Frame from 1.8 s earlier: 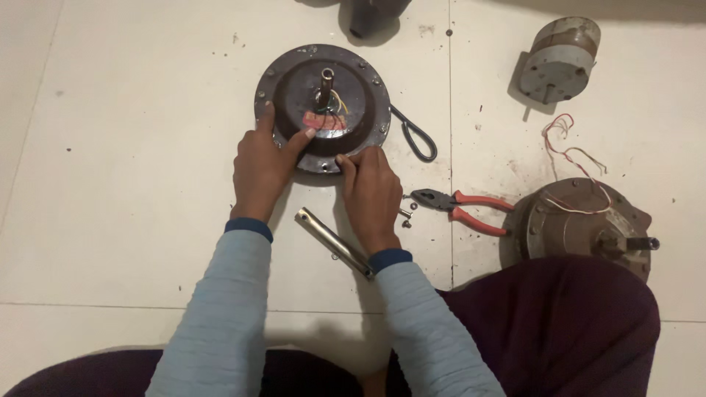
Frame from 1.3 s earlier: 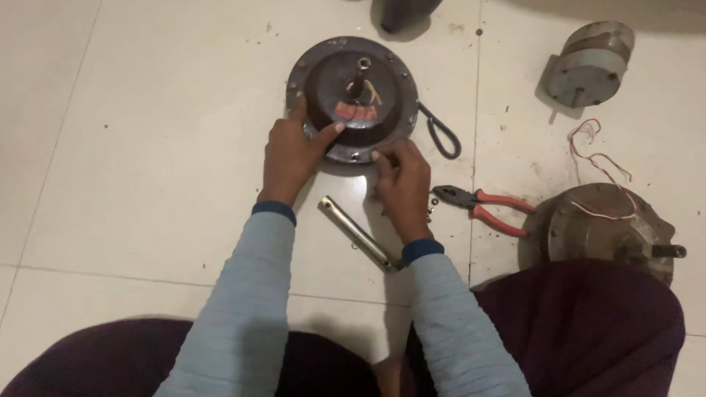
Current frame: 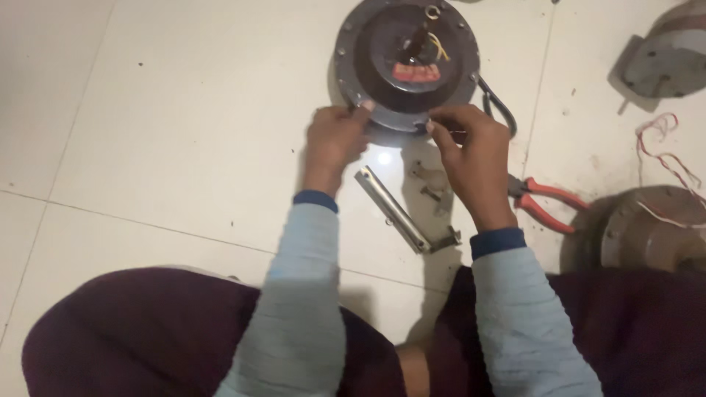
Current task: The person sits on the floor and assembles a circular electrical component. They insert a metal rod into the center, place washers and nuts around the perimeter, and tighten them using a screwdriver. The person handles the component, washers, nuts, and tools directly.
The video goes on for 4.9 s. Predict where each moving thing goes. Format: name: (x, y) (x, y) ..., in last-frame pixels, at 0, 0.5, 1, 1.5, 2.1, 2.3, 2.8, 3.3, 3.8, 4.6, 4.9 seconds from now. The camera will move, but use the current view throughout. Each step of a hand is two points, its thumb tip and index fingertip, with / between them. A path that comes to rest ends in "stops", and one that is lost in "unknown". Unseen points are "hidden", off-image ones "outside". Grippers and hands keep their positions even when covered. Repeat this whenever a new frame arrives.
small metal screw: (430, 128) (426, 130) (426, 129) (422, 126) (423, 129) (428, 127) (417, 128) (419, 128) (413, 126) (420, 125) (421, 127)
left hand: (368, 105)/(360, 124) (387, 111)/(384, 126) (388, 115)/(384, 133) (389, 114)/(384, 128) (390, 117)/(384, 131) (391, 117)/(383, 132) (387, 118)/(380, 135) (385, 120)/(379, 140) stops
right hand: (433, 126)/(433, 114) (427, 133)/(430, 124) (424, 128)/(437, 127) (421, 130)/(446, 129) (419, 130)/(444, 135) (422, 129)/(435, 126) (419, 129)/(440, 135) (418, 125)/(435, 131) stops

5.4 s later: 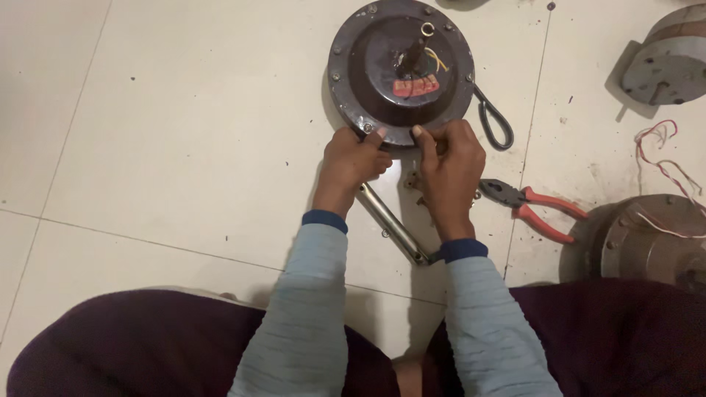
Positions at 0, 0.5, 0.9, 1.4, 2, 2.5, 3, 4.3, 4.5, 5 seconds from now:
black loop-handled screwdriver: (492, 117) (492, 117) (492, 117) (492, 117) (492, 117) (492, 117) (495, 118) (554, 81) (553, 81) (537, 70)
small metal screw: (417, 132) (418, 132) (419, 132) (426, 133) (427, 130) (433, 134) (428, 137) stops
left hand: (381, 129)/(376, 149) (381, 130)/(379, 151) (382, 131)/(376, 149) (387, 134)/(382, 150) (389, 132)/(386, 151) (393, 136)/(392, 152) (387, 134)/(384, 148) (396, 138)/(402, 145) (396, 138)/(405, 148) (398, 136)/(401, 154)
right hand: (418, 129)/(434, 141) (417, 131)/(436, 143) (418, 130)/(435, 147) (425, 130)/(435, 144) (429, 129)/(438, 139) (435, 134)/(439, 133) (504, 114)/(517, 109) (673, 41)/(577, 83) (669, 45)/(578, 89) (644, 27)/(559, 88)

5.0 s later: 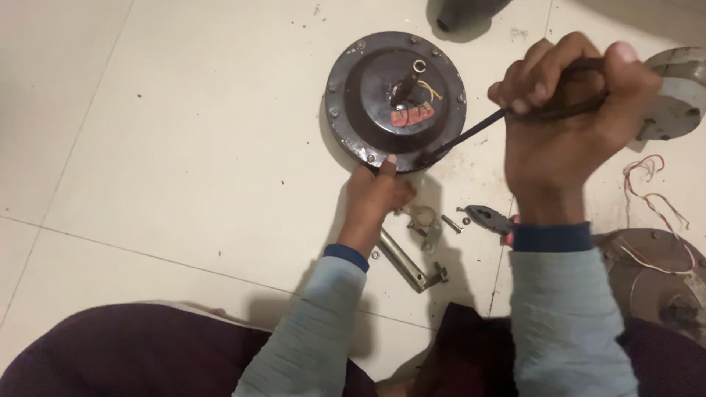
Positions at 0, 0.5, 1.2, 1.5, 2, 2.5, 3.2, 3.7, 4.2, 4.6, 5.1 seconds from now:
black loop-handled screwdriver: (523, 106) (498, 109) (477, 104) (477, 88) (526, 132) (501, 108) (508, 124) (508, 143) (484, 128) (512, 133) (532, 139)
small metal screw: (425, 158) hidden hidden hidden (421, 171) (421, 167) (428, 168) (434, 168) (437, 169) (440, 170) (455, 168)
left hand: (395, 156)/(398, 172) (425, 100)/(431, 58) (416, 111)/(409, 50) (425, 98)/(395, 50) (413, 95)/(389, 44) (423, 86)/(389, 45) (418, 99)/(399, 40) (412, 105)/(400, 41) (421, 107)/(405, 42) (423, 104)/(405, 39) (436, 103)/(397, 45)
right hand: (626, 69)/(547, 120) (580, 63)/(508, 126) (546, 86)/(454, 119) (510, 53)/(480, 123) (644, 92)/(533, 143) (548, 102)/(524, 134) (591, 93)/(521, 150) (644, 153)/(532, 154) (565, 118)/(519, 165) (624, 120)/(536, 158) (664, 154)/(549, 166)

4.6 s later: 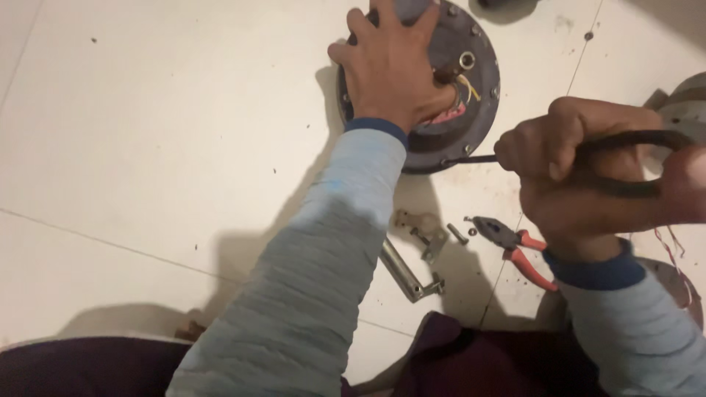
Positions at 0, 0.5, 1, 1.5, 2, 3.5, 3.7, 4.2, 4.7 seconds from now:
black loop-handled screwdriver: (557, 159) (564, 156) (638, 154) (570, 171) (530, 160) (562, 194) (575, 182) (560, 182) (518, 168)
small metal screw: (445, 162) (458, 159) (446, 159) (423, 168) (420, 171) (433, 168) (430, 167) stops
left hand: (435, 84)/(428, 3) (450, 86)/(418, 9) (454, 80)/(433, 27) (458, 95)/(454, 42) (461, 99)/(464, 39) (465, 86)/(458, 28) (467, 87)/(461, 30) (463, 88)/(454, 35) (460, 94)/(465, 33)
right hand: (702, 175)/(560, 176) (705, 198)/(566, 180) outside/(659, 178) outside/(610, 187) (624, 158)/(544, 180) (692, 236)/(580, 215) (689, 198)/(602, 209) (652, 206)/(588, 216) (601, 187)/(537, 191)

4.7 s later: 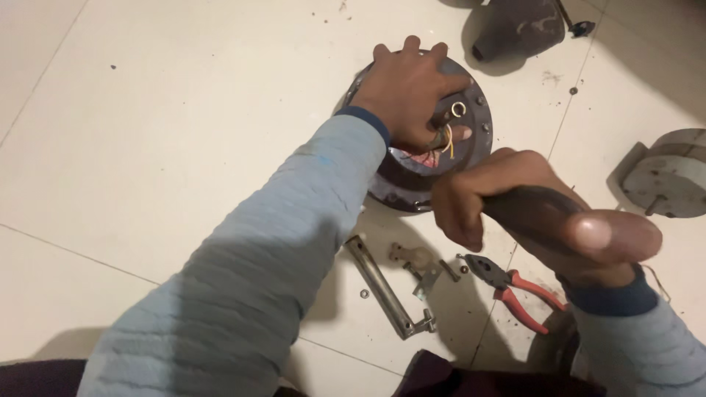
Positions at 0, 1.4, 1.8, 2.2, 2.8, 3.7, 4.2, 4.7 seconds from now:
black loop-handled screwdriver: (507, 210) (621, 178) (585, 202) (554, 206) (554, 239) (556, 235) (557, 238) (560, 194)
small metal screw: hidden (458, 181) (443, 193) (442, 198) (446, 197) (444, 200) (449, 197) (451, 200)
left hand: (455, 134)/(461, 79) (442, 120)/(413, 63) (447, 108)/(430, 66) (450, 114)/(436, 68) (448, 122)/(431, 63) (459, 121)/(444, 59) (458, 122)/(441, 61) (468, 124)/(449, 65)
right hand: (584, 234)/(526, 233) outside/(679, 204) outside/(620, 222) (683, 215)/(559, 219) outside/(560, 261) (644, 249)/(579, 256) outside/(576, 263) (651, 173)/(557, 215)

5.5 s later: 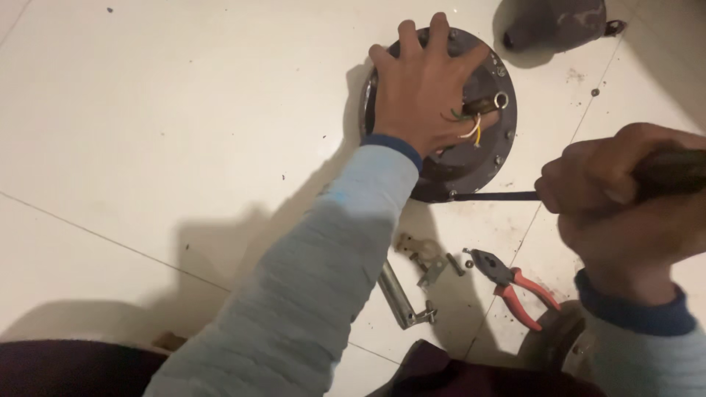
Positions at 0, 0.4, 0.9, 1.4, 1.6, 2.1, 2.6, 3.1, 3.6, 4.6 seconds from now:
black loop-handled screwdriver: (590, 190) (597, 213) (594, 207) (593, 210) (591, 210) (572, 215) (570, 229) (559, 207) (535, 196) (576, 193)
left hand: (484, 118)/(479, 47) (486, 118)/(481, 49) (484, 114)/(476, 50) (481, 115)/(475, 51) (482, 114)/(473, 49) (475, 117)/(472, 48) (482, 114)/(473, 47) (483, 119)/(464, 58) (478, 121)/(468, 50) (469, 116)/(453, 58)
right hand: (696, 158)/(624, 209) (685, 234)/(653, 234) (633, 231)/(640, 237) (621, 234)/(628, 236) (661, 211)/(628, 240) (703, 209)/(602, 244) outside/(583, 254) (702, 201)/(541, 220) (572, 170)/(600, 218) outside/(581, 203)

